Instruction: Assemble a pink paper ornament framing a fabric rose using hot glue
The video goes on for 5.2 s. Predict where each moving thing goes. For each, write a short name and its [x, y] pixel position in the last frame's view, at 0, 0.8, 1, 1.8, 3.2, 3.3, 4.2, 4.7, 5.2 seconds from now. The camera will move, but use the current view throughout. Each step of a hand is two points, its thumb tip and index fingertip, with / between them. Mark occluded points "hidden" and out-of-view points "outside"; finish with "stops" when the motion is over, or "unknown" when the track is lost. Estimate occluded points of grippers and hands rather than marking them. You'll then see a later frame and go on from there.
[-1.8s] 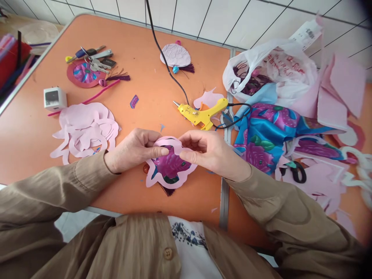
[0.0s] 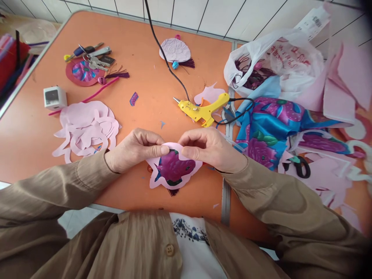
pink paper rose ornament with tassel: [173, 166] [173, 164] [173, 165] [173, 160] [176, 157] [176, 156] [185, 128] [197, 135] [182, 125]
left hand: [177, 153]/[166, 159] [179, 147]/[167, 159] [181, 147]/[168, 159] [174, 138]/[160, 154] [174, 154]/[169, 148] [174, 152]/[168, 147] [164, 112]/[170, 114] [169, 104]/[182, 123] [174, 120]/[165, 128]
right hand: [173, 157]/[179, 154] [179, 142]/[187, 153] [172, 157]/[184, 155] [177, 146]/[186, 149] [185, 145]/[191, 151] [185, 146]/[191, 151] [330, 63]/[285, 111] [208, 132]/[224, 138] [223, 107]/[225, 98]

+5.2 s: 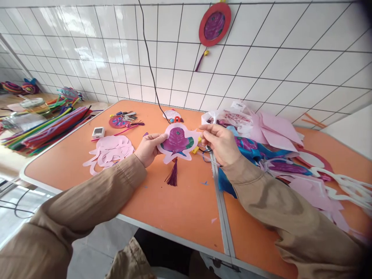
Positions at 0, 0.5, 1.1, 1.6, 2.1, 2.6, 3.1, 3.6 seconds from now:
pink paper rose ornament with tassel: [177, 141] [175, 137] [178, 141] [181, 147] [180, 149] [178, 150] [176, 147] [174, 142]
left hand: [172, 134]/[167, 143] [167, 131]/[163, 139] [170, 132]/[164, 142] [164, 126]/[165, 136] [164, 125]/[166, 140] [179, 140]/[169, 149] [175, 137]/[169, 146] [170, 133]/[168, 140]
right hand: [197, 132]/[199, 129] [201, 129]/[198, 126] [196, 131]/[190, 136] [187, 141]/[194, 150] unknown

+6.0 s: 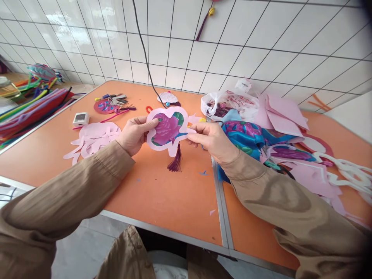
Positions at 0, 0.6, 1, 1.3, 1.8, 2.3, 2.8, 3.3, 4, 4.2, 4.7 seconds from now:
pink paper rose ornament with tassel: [167, 129] [174, 142] [174, 144] [173, 143] [174, 145] [172, 146] [172, 146] [174, 146] [180, 131] [182, 134] [184, 134]
left hand: [163, 119]/[161, 125] [178, 135]/[168, 141] [179, 132]/[168, 143] [178, 131]/[168, 141] [179, 137]/[173, 142] [179, 134]/[173, 144] [179, 133]/[173, 142] unknown
right hand: [183, 133]/[190, 140] [182, 131]/[188, 139] [181, 131]/[188, 142] [182, 133]/[189, 143] [181, 135]/[180, 141] [180, 137]/[181, 142] [180, 137]/[182, 143] [181, 132]/[183, 138] [193, 129]/[195, 126] [189, 135]/[194, 131] [189, 135]/[195, 132]

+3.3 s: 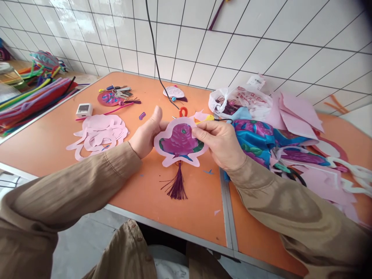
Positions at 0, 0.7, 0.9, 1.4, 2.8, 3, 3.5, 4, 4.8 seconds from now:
pink paper rose ornament with tassel: [180, 142] [188, 127] [191, 129] [193, 129] [185, 138] [186, 138] [183, 137] [183, 140] [184, 143]
right hand: [189, 128]/[191, 134] [203, 125]/[205, 122] [198, 131]/[204, 127] [198, 131]/[204, 128] [200, 126]/[195, 119] [200, 124]/[195, 114] [197, 126]/[192, 118] [189, 130]/[188, 136] [187, 135]/[188, 137]

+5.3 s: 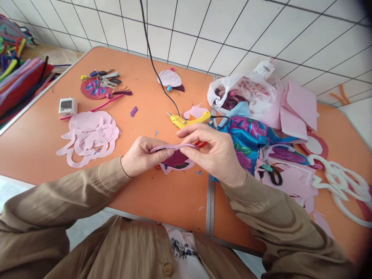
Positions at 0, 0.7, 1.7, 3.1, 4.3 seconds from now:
pink paper rose ornament with tassel: [175, 156] [173, 152] [155, 180] [164, 157] [163, 149]
yellow hot glue gun: [188, 123] [188, 123] [188, 123] hidden [249, 157]
left hand: [182, 153]/[178, 160] [180, 149]/[178, 153] [150, 176]/[160, 173] [161, 156]/[168, 154] [157, 149]/[164, 148]
right hand: [180, 146]/[181, 149] [189, 147]/[181, 152] [227, 121]/[211, 115] unknown

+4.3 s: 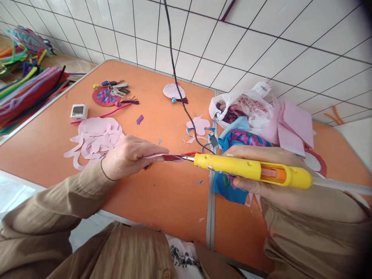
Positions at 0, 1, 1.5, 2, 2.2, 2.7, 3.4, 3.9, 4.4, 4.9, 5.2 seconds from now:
yellow hot glue gun: [250, 170] [242, 176] [252, 182] [260, 190] [252, 191] [239, 200] [245, 205] [236, 205] [240, 206] [230, 205] [233, 203]
right hand: [226, 179]/[221, 171] [219, 183]/[222, 178] [226, 181]/[239, 183] [235, 180]/[237, 186] [231, 181]/[230, 186] [230, 188]/[228, 187] [244, 186]/[236, 189] [245, 209]/[236, 196] [248, 209]/[234, 188] [228, 193]/[227, 190] [237, 192]/[226, 181]

